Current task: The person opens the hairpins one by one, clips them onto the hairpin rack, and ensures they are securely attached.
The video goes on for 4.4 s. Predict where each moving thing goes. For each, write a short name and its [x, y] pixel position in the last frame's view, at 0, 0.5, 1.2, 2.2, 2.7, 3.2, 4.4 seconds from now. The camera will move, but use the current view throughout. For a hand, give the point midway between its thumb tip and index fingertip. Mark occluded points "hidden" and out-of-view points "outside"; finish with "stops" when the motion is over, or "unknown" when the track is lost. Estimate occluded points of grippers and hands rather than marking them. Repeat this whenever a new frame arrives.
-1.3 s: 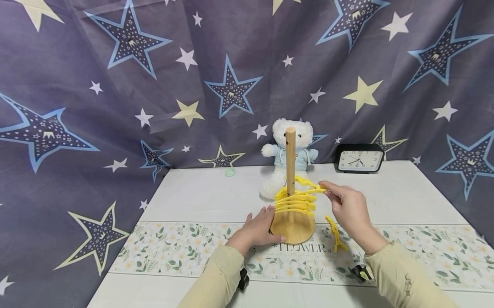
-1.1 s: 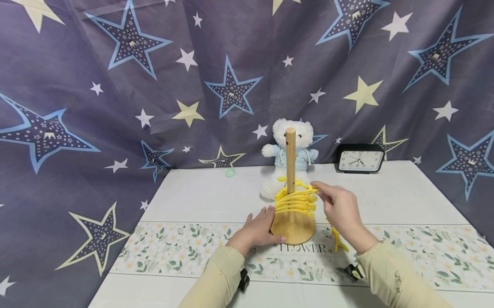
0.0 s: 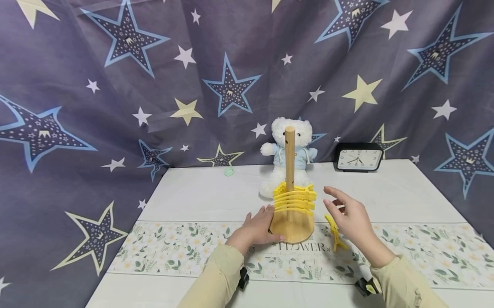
yellow plastic hair clip: [334, 232] [334, 232] [334, 232] [334, 231] [333, 228] [336, 201] [307, 184]
right hand: [318, 193] [325, 211] [330, 232] [330, 247] [332, 240] [339, 209] [316, 184]

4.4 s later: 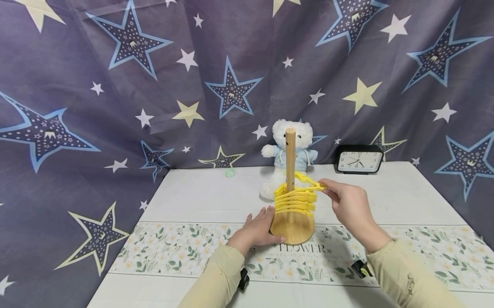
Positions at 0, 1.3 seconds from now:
yellow plastic hair clip: [307, 185] [296, 188]
right hand: [316, 185] [323, 194]

